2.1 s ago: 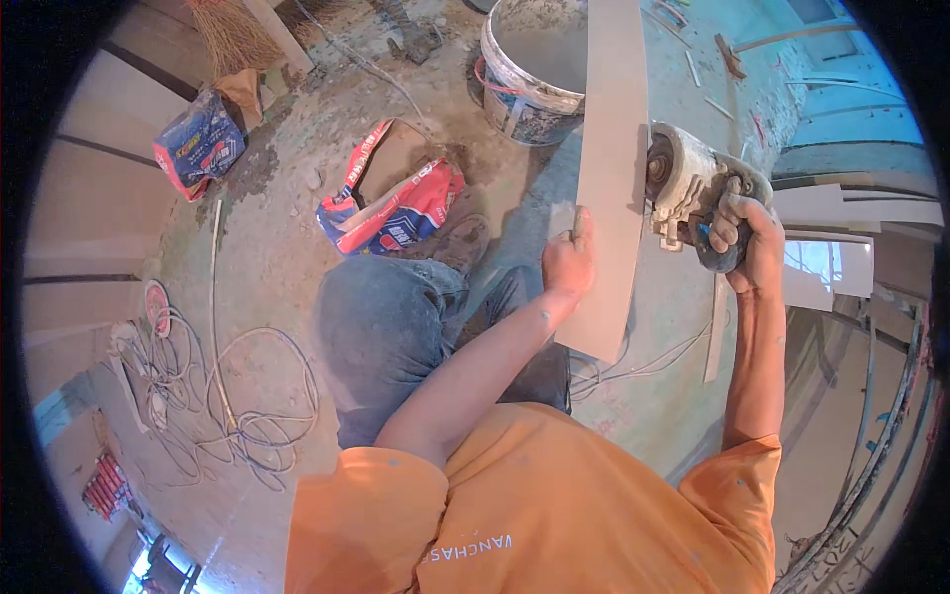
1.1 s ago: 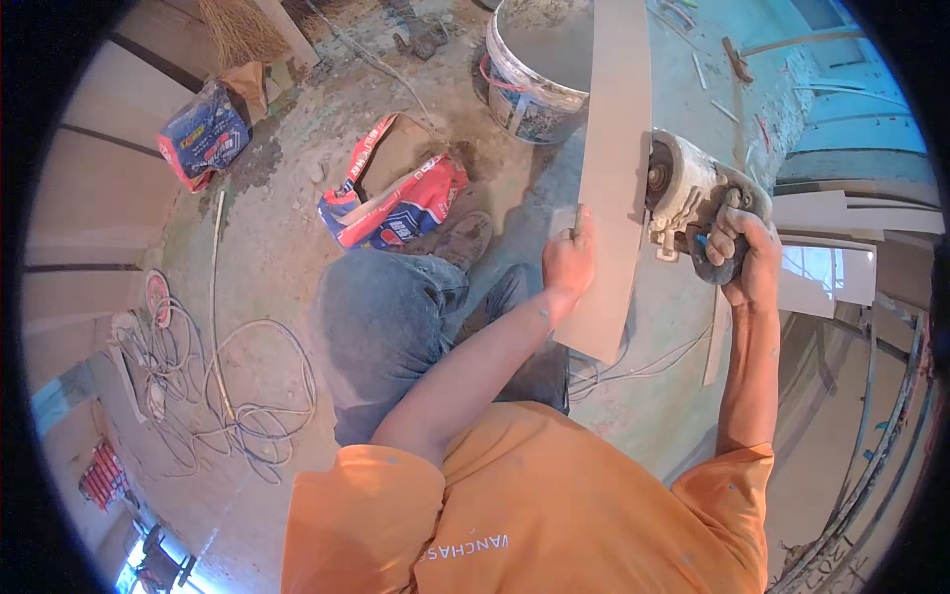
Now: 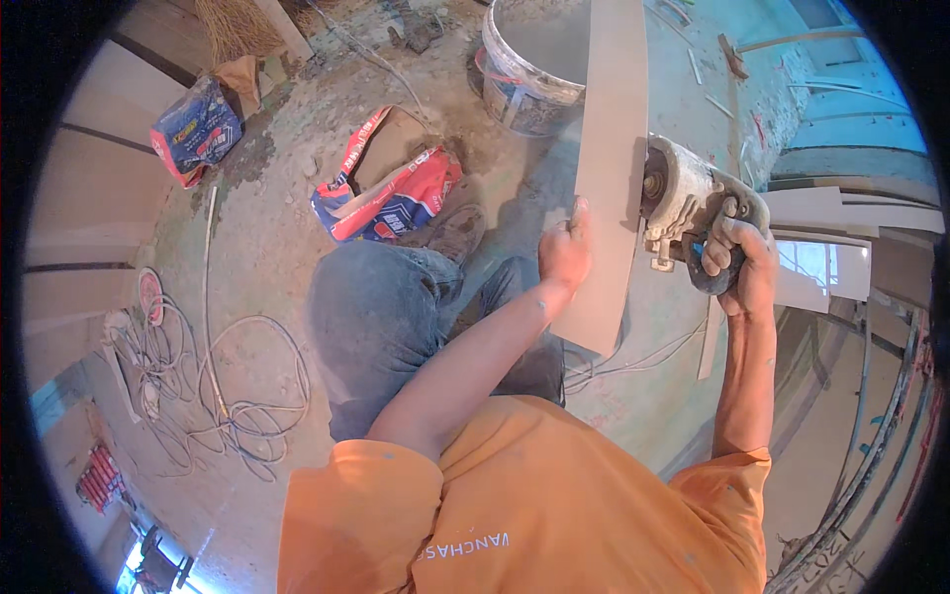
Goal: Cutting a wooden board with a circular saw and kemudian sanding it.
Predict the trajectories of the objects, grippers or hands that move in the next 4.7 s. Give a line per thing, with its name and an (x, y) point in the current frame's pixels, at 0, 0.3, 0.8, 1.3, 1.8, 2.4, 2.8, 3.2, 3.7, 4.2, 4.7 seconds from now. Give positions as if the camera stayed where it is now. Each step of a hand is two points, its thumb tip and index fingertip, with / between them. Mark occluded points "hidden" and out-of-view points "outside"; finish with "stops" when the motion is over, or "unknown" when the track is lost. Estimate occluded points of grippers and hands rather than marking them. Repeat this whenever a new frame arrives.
handheld circular saw: (696, 208) (699, 213) (698, 221) (699, 226) (698, 231) (693, 235) (693, 241) (694, 242) (695, 244) (697, 247) (695, 252)
right hand: (731, 218)/(726, 206) (734, 224)/(730, 214) (732, 230)/(730, 228) (730, 237)/(729, 231) (729, 241)/(728, 233) (726, 245)/(723, 235) (724, 249)/(720, 239) (727, 250)/(724, 241) (729, 250)/(727, 243) (730, 255)/(728, 249) (729, 263)/(726, 255)

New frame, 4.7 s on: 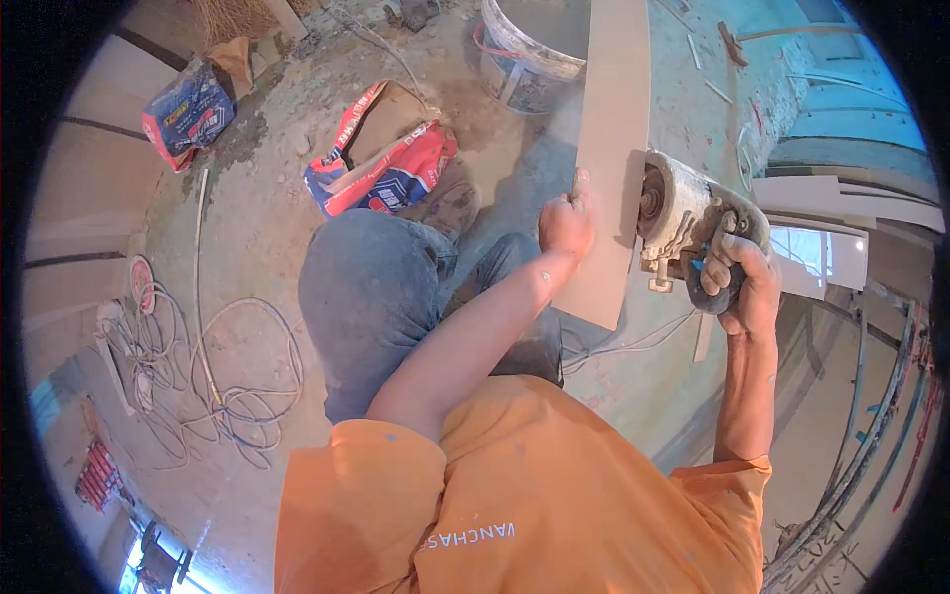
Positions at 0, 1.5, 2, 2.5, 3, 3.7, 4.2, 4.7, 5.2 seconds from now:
handheld circular saw: (698, 226) (705, 266) (703, 279) (696, 291) (695, 305) (685, 316) (684, 331) (685, 338) (687, 347)
right hand: (732, 237)/(728, 229) (728, 266)/(725, 258) (724, 274)/(721, 264) (722, 286)/(719, 273) (718, 297)/(717, 288) (713, 310)/(711, 303) (710, 321)/(710, 313) (706, 330)/(707, 322) (703, 341)/(704, 330)

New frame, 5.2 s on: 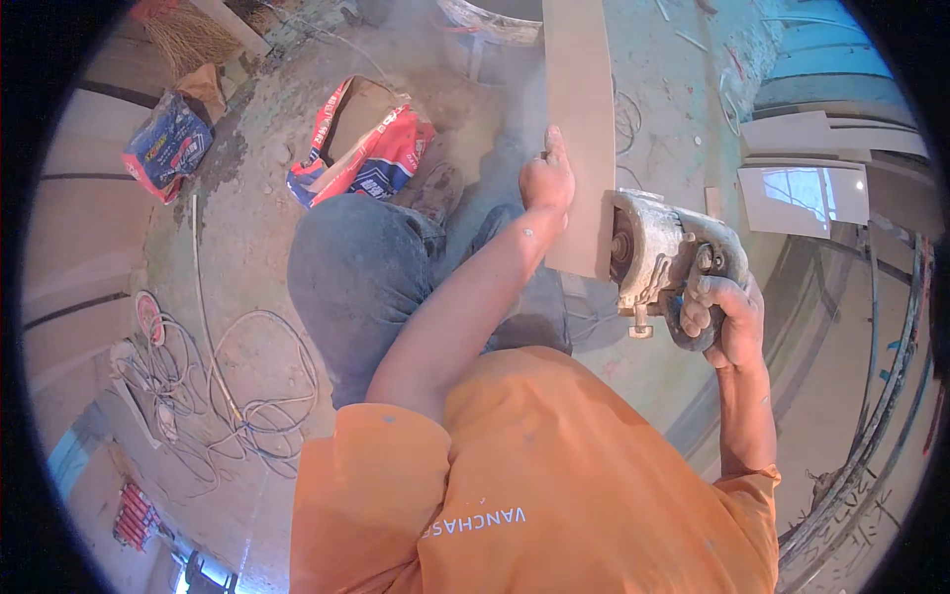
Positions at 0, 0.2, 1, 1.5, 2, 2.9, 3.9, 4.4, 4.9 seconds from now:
long narrow tile board: (579, 71) (580, 72) (573, 82) (567, 82) (560, 83) (600, 89) (570, 17) outside outside
handheld circular saw: (671, 264) (672, 266) (682, 294) (699, 277) (628, 287) (636, 339) stops
left hand: (550, 129)/(560, 166) (550, 127)/(561, 165) (546, 128)/(554, 157) (540, 124)/(543, 156) (522, 127)/(516, 160) (572, 134)/(568, 155) (585, 125)/(566, 115) (534, 13)/outside outside
right hand: (705, 279)/(705, 269) (705, 283)/(705, 269) (703, 307)/(699, 288) (723, 276)/(714, 264) (663, 296)/(648, 282) (676, 344)/(675, 340) (657, 105)/(658, 120) (685, 101)/(686, 121) (628, 141)/(626, 157)

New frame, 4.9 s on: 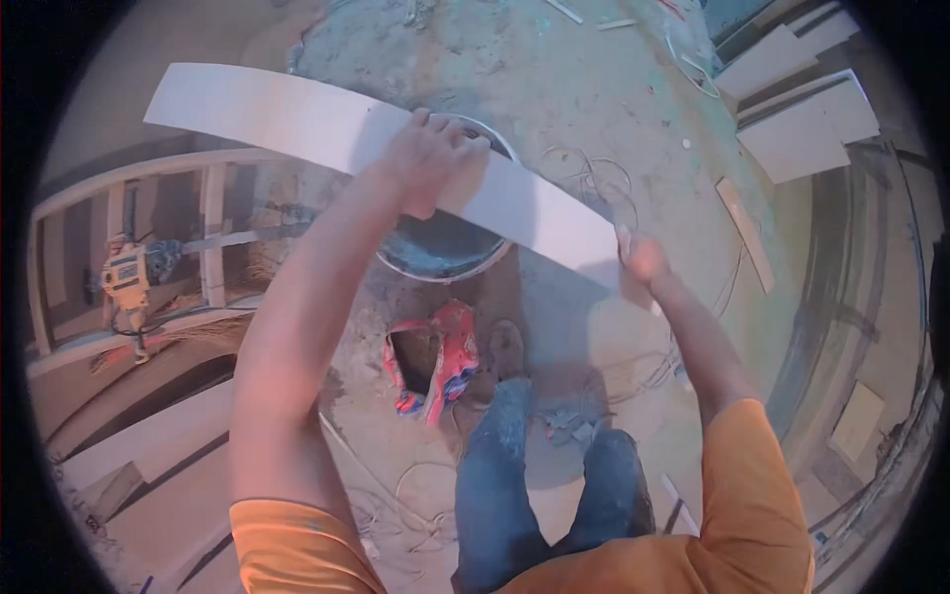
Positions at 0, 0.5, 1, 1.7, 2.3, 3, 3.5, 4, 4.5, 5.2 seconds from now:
long narrow tile board: (430, 166) (463, 490) (509, 228) outside hidden hidden hidden hidden hidden hidden
left hand: (426, 188)/(480, 136) (518, 552)/(548, 465) (463, 392)/(397, 237) outside unknown
right hand: (623, 236)/(629, 242) (771, 422)/(773, 412) (879, 125)/(870, 127) outside outside unknown

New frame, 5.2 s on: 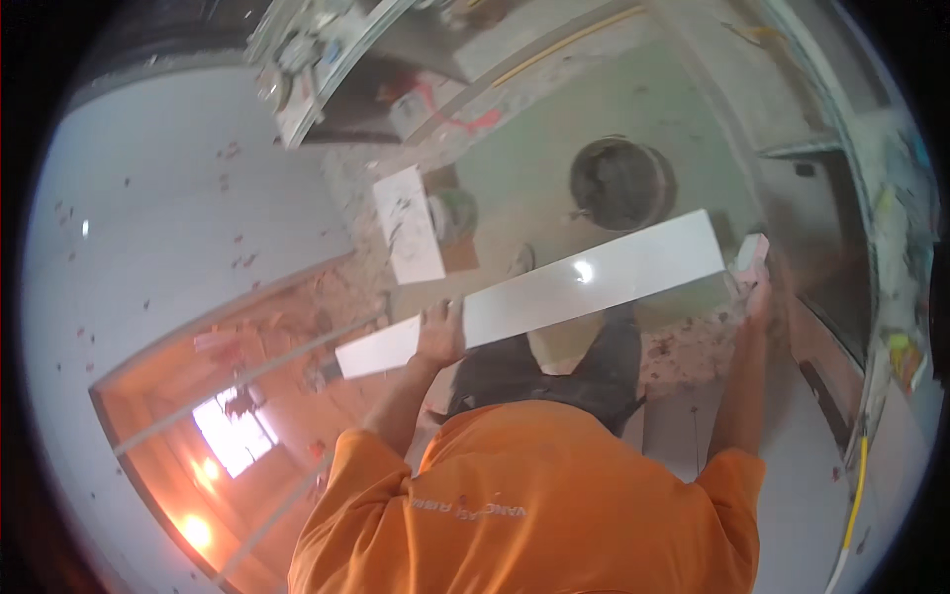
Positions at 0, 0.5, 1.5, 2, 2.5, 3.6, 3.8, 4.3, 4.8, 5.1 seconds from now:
long narrow tile board: (497, 312) (446, 253) (427, 226) (435, 222) (431, 224) stops
pink sanding block: (753, 254) (611, 188) (505, 182) (507, 180) (505, 187) (505, 161) (504, 187) (513, 157) (508, 190) (504, 184)
left hand: (469, 339)/(458, 293) (440, 284)/(429, 241) (438, 223)/(419, 203) (442, 204)/(425, 191) stops
right hand: (761, 263)/(755, 257) (612, 192)/(628, 185) (506, 192)/(524, 175) (511, 194)/(523, 177) (510, 195)/(516, 185) (509, 182)/(520, 173) (507, 186)/(514, 173) (515, 177)/(529, 174) (512, 193)/(518, 172) (509, 193)/(515, 174)

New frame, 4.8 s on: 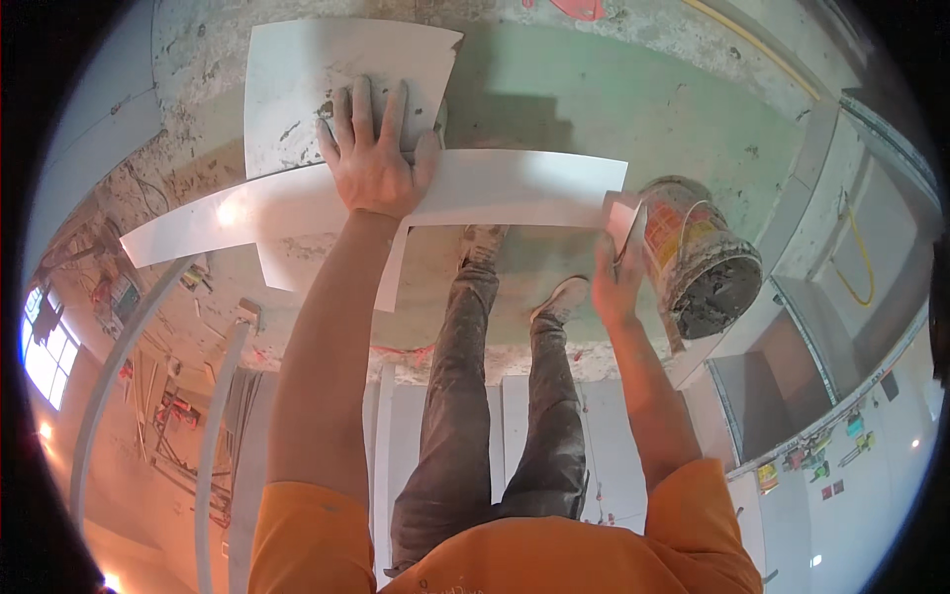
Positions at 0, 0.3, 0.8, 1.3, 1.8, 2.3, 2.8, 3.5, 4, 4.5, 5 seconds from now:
long narrow tile board: (364, 193) (363, 192) (363, 190) (360, 192) (364, 191) (321, 193) (298, 195) (279, 334) (691, 443) outside hidden
pink sanding block: (622, 223) (626, 211) (640, 180) (636, 182) (633, 248) (566, 161) (594, 194) (738, 393) (808, 519) (814, 427) hidden
left hand: (428, 131)/(402, 82) (428, 136)/(401, 87) (431, 134)/(404, 81) (431, 134)/(402, 82) (438, 129)/(413, 79) (400, 133)/(349, 100) (239, 168)/(237, 205) (517, 439)/(350, 439) (614, 475)/(608, 481) outside unknown
right hand: (609, 214)/(639, 183) (611, 219)/(636, 185) (624, 198)/(645, 167) (626, 179)/(636, 157) (629, 259)/(647, 232) (588, 185)/(579, 133) (613, 211)/(606, 167) (702, 424)/(726, 367) (759, 549)/(800, 507) (808, 433)/(805, 422) (729, 365)/(729, 349)

